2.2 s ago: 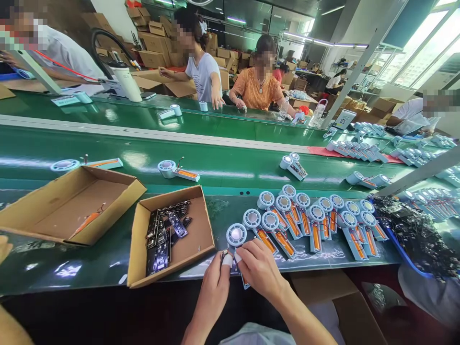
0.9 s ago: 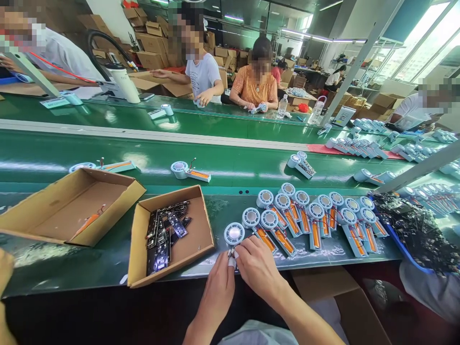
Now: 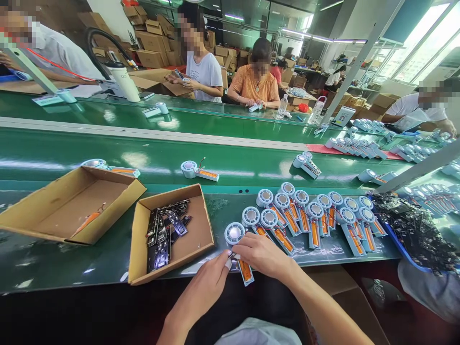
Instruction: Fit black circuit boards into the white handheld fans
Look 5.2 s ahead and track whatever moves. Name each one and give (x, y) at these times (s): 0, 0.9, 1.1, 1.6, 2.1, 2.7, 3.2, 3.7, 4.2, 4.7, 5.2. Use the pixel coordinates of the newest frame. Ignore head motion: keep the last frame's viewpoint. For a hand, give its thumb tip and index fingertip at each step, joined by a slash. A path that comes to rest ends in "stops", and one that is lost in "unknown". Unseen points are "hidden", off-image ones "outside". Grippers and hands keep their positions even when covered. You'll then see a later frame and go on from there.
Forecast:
black circuit board: (232, 257) (224, 254) (222, 253) (223, 254) (222, 263) (226, 255) (229, 250) (217, 259) (219, 264) (224, 261) (224, 262)
left hand: (226, 262)/(235, 265) (221, 265)/(227, 262) (220, 264)/(226, 264) (227, 258)/(230, 256) (225, 263)/(229, 251) (222, 259)/(229, 247) (217, 262)/(229, 244) (212, 270)/(231, 255) (222, 266)/(229, 258) stops
right hand: (236, 254)/(236, 258) (233, 246)/(227, 237) (232, 254)/(221, 253) (238, 257)/(224, 258) (238, 251)/(230, 254) (241, 256)/(228, 252) (240, 259)/(234, 264) (232, 256)/(226, 261) (237, 254)/(231, 256) (237, 253)/(228, 257) (238, 257)/(232, 262)

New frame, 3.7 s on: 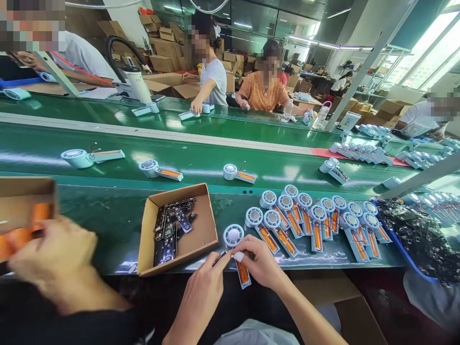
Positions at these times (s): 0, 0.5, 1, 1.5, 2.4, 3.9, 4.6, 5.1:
white handheld fan with orange battery: (236, 246) (236, 246) (236, 246) (236, 245) (237, 248) (237, 245) (245, 251) (242, 247)
black circuit board: (220, 257) (222, 262) (228, 259) (228, 260) (230, 256) (257, 247) (254, 267) (256, 267)
left hand: (215, 268)/(234, 254) (225, 264)/(232, 256) (224, 265)/(231, 254) (226, 265)/(233, 253) (226, 259)/(234, 253) (239, 246)/(239, 240) (242, 257)/(245, 244) (244, 250)/(244, 245)
right hand: (235, 254)/(229, 259) (240, 253)/(234, 254) (239, 252)/(231, 255) (241, 256)/(235, 260) (235, 253)/(230, 252) (262, 251)/(255, 246) (248, 259)/(256, 285) (247, 269)/(249, 254)

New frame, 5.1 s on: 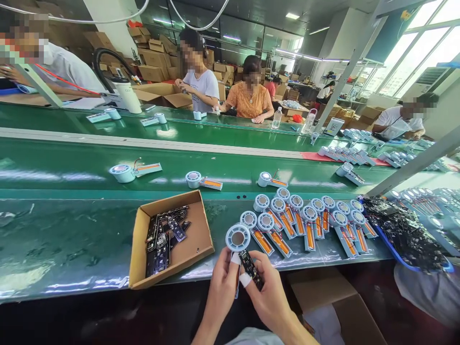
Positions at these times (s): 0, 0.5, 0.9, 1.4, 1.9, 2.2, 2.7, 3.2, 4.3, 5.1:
white handheld fan with orange battery: (236, 250) (240, 250) (241, 244) (230, 246) (230, 239) (225, 232) stops
black circuit board: (251, 268) (251, 262) (244, 266) (235, 263) (233, 250) (216, 247) stops
white handheld fan with orange battery: (255, 231) (255, 231) (255, 231) (255, 231) (255, 231) (253, 231) (255, 234) (255, 235) (250, 245) (249, 246)
black circuit board: hidden hidden hidden hidden hidden hidden (163, 220) (250, 264) (232, 258) (235, 257)
left hand: (239, 253)/(239, 249) (238, 252)/(241, 247) (239, 252)/(233, 241) (231, 252)/(236, 244) (195, 248)/(202, 249) (187, 225)/(185, 226) (160, 217)/(163, 214) (260, 264)/(256, 256) (247, 252)/(242, 260) (241, 260)/(238, 275)
right hand: (242, 272)/(244, 257) (258, 273)/(250, 250) (248, 277)/(240, 247) (240, 276)/(240, 245) (236, 268)/(235, 243) (255, 242)/(252, 234) (269, 245)/(257, 237) (260, 242)/(252, 235) (250, 257)/(237, 250) (245, 254)/(239, 256)

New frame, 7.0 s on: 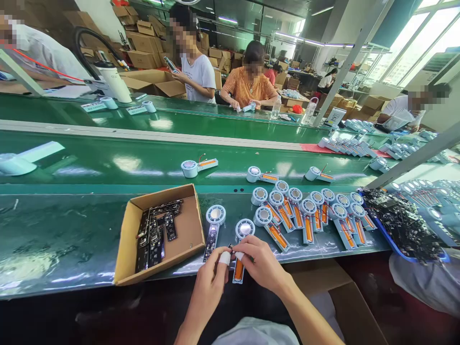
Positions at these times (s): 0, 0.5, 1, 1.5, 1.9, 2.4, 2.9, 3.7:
black circuit board: (229, 252) (228, 256) (225, 260) (222, 256) (227, 254) (232, 256) (236, 244) (233, 254)
left hand: (227, 255)/(231, 253) (234, 258)/(234, 256) (230, 259)/(233, 249) (231, 255)/(236, 246) (231, 257)/(237, 251) (231, 259)/(243, 251) (233, 253)/(245, 233) (218, 272)/(241, 252)
right hand: (240, 253)/(227, 254) (239, 256)/(233, 258) (243, 248)/(237, 254) (242, 245)/(234, 246) (241, 249)/(234, 251) (239, 249)/(237, 253) (241, 245)/(241, 245) (247, 238)/(243, 237)

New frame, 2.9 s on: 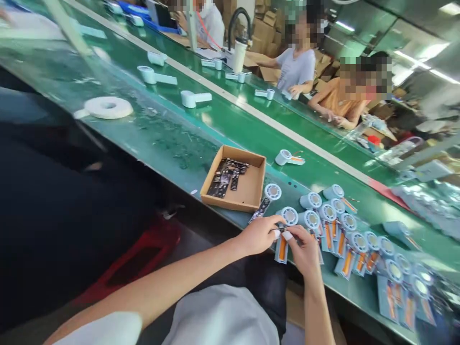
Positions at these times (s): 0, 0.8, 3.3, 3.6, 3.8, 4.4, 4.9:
black circuit board: (280, 228) (268, 234) (265, 234) (278, 247) (293, 247) (307, 256) (307, 265)
left hand: (276, 233)/(292, 225) (253, 238)/(274, 237) (268, 238)/(277, 232) (275, 233)/(280, 234) (276, 235)/(277, 235) (293, 236)/(287, 232) (285, 242)/(283, 227)

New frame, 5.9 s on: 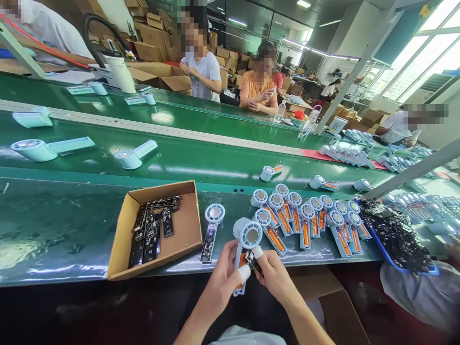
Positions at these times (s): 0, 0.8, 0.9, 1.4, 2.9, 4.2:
white handheld fan with orange battery: (212, 227) (212, 227) (212, 227) (212, 227) (223, 183) (265, 165)
black circuit board: (208, 243) (208, 243) (208, 243) (208, 243) (227, 188) (268, 171)
white handheld fan with orange battery: (245, 247) (251, 242) (248, 242) (248, 237) (235, 180) (272, 164)
black circuit board: (254, 264) (265, 266) (263, 267) (258, 265) (236, 186) (274, 171)
left hand: (246, 260)/(244, 242) (252, 248)/(249, 242) (251, 246)/(249, 242) (248, 244)/(244, 233) (196, 263)/(205, 247) (179, 208)/(176, 203)
right hand: (253, 246)/(257, 278) (259, 274)/(258, 255) (259, 276)/(258, 256) (257, 270)/(255, 244) (231, 194)/(239, 178) (286, 249)/(280, 238)

